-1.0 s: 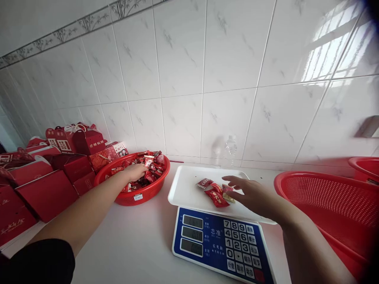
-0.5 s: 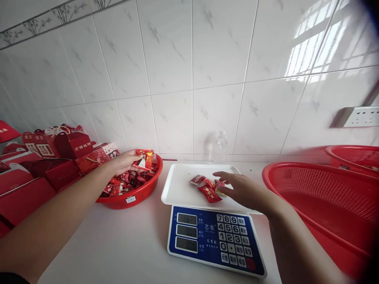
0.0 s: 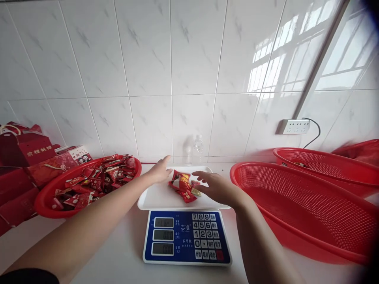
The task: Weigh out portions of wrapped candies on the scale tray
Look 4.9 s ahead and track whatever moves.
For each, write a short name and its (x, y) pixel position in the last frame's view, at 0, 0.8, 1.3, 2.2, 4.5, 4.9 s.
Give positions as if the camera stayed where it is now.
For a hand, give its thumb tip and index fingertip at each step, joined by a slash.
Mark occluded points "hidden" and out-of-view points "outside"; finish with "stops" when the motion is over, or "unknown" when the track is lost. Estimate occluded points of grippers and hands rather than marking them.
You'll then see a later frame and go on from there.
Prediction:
large red candy packet: hidden hidden hidden hidden (197, 176) (185, 177)
pink and white wrapped candy: hidden hidden hidden (158, 180) (167, 180) hidden
left hand: (174, 167)/(174, 158) (186, 184)/(188, 175) (115, 177)/(114, 175) (157, 175)/(155, 169) unknown
right hand: (196, 185)/(191, 176) (192, 189)/(185, 182) (193, 185)/(187, 177) (197, 184)/(192, 174) (198, 173)/(197, 177) (188, 165)/(185, 174)

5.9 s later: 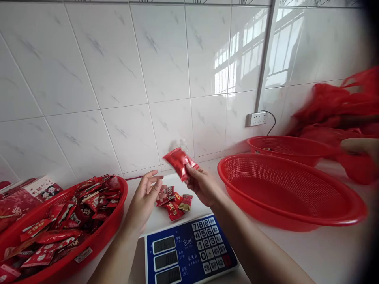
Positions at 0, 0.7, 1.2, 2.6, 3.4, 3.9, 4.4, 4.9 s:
large red candy packet: (181, 163) (257, 189) stops
handful of red wrapped candies: (175, 203) (176, 202) (171, 203) (170, 208) (172, 209) (172, 203) (169, 197) (167, 192)
left hand: (161, 180)/(159, 172) (182, 213)/(188, 207) (176, 213)/(176, 205) (173, 210)/(171, 205) (169, 211)/(175, 201) (173, 206)/(172, 200) (165, 203)/(172, 190) (162, 182)/(159, 174)
right hand: (186, 164)/(186, 172) (182, 208)/(175, 203) (177, 203)/(174, 199) (274, 156)/(263, 154) (185, 199)/(181, 199) (178, 203)/(176, 210) (177, 197)/(172, 199) (178, 196)/(167, 193)

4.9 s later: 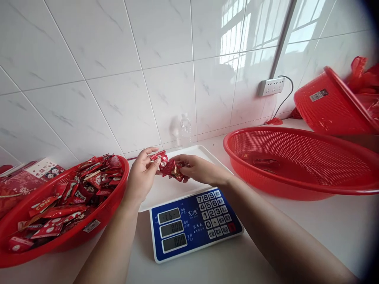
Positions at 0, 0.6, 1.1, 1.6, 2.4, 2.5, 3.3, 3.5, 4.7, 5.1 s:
handful of red wrapped candies: (169, 167) (167, 163) (254, 133) (261, 160) hidden hidden hidden hidden hidden hidden
left hand: (162, 157)/(160, 149) (162, 154)/(159, 150) (161, 154)/(159, 146) (169, 160)/(166, 150) (162, 163)/(159, 149) (149, 160)/(148, 151) (98, 208)/(99, 204) (109, 201)/(120, 174) (93, 180)/(94, 174) (89, 174)/(92, 164)
right hand: (181, 171)/(169, 169) (179, 163)/(170, 164) (271, 132)/(258, 128) (264, 176)/(254, 163) (184, 169)/(179, 149) (179, 170)/(174, 150) (186, 172)/(179, 153) (185, 174)/(178, 153) (190, 144)/(211, 93) (186, 142)/(192, 114)

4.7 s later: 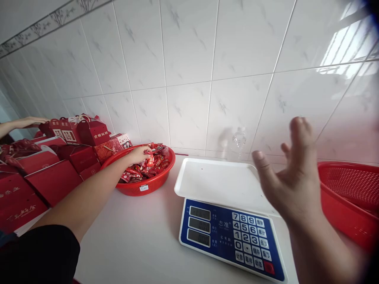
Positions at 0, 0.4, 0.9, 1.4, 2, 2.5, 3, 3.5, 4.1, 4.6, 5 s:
dark maroon wrapped candy: hidden hidden (205, 166) (205, 175) (207, 175) stops
small orange-red wrapped candy: hidden hidden (222, 169) (230, 192) stops
long red wrapped candy: hidden hidden (226, 167) (237, 184) stops
red candy with round white label: hidden hidden hidden hidden hidden hidden (150, 163) (147, 156) (187, 143) (215, 165) (207, 164)
long orange and white wrapped candy: hidden hidden hidden hidden hidden hidden hidden hidden (196, 157) (215, 165) (230, 172)
left hand: (151, 157)/(152, 153) (151, 152)/(154, 146) (215, 160)/(217, 154) (207, 173)/(212, 167) (211, 179)/(226, 186) (159, 159)/(162, 157) (154, 171)/(155, 162) (151, 164)/(153, 150) (188, 151)/(187, 136) (213, 169)/(219, 165) (207, 170)/(211, 164)
right hand: (250, 156)/(293, 116) (244, 153)/(259, 129) (233, 173)/(228, 157) (242, 188)/(229, 183) (246, 186)/(231, 180) (246, 163)/(242, 152) (241, 166)/(237, 155) (239, 167)/(235, 157) (239, 168)/(235, 157) (234, 181)/(222, 176) (230, 183)/(227, 187)

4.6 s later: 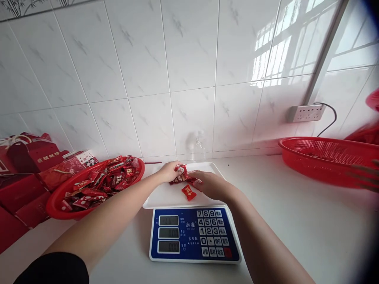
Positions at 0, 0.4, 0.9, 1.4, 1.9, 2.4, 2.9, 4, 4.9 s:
red candy with round white label: (181, 170) (173, 170) (178, 187) stops
long orange and white wrapped candy: (176, 170) (190, 174) stops
pink patterned wrapped candy: hidden hidden hidden hidden hidden hidden (107, 181) (127, 166) (193, 174)
left hand: (180, 173)/(185, 168) (174, 175)/(178, 169) (185, 180)/(187, 178) (170, 174)/(171, 171) (124, 186)/(120, 180) (115, 176)/(112, 171) (111, 181)/(110, 177) (126, 169)/(127, 162) unknown
right hand: (195, 181)/(186, 179) (194, 184)/(192, 188) (199, 183)/(193, 182) (197, 184)/(189, 181) (195, 183)/(189, 175) (194, 183)/(189, 176) (205, 150)/(219, 129) (194, 165)/(192, 155) (202, 184)/(196, 185)

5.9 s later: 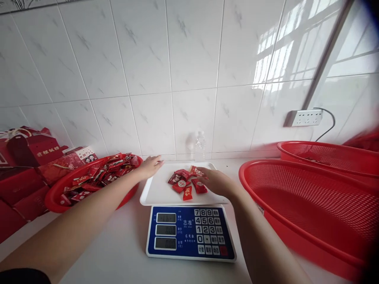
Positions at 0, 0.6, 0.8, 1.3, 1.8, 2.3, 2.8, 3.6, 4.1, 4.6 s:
red candy with yellow lettering: hidden hidden hidden (169, 167) (198, 193) (198, 193) (198, 193) (198, 193) (187, 190) hidden
left hand: (163, 162)/(162, 157) (119, 192)/(120, 190) (123, 186)/(123, 185) (173, 170)/(173, 168) unknown
right hand: (199, 176)/(196, 169) (194, 177)/(193, 167) (194, 177)/(192, 167) (202, 175)/(199, 166) (205, 176)/(197, 171) (201, 189)/(197, 177) (200, 167)/(196, 162) (205, 165)/(206, 153) (184, 193)/(185, 190) (194, 173)/(192, 178)

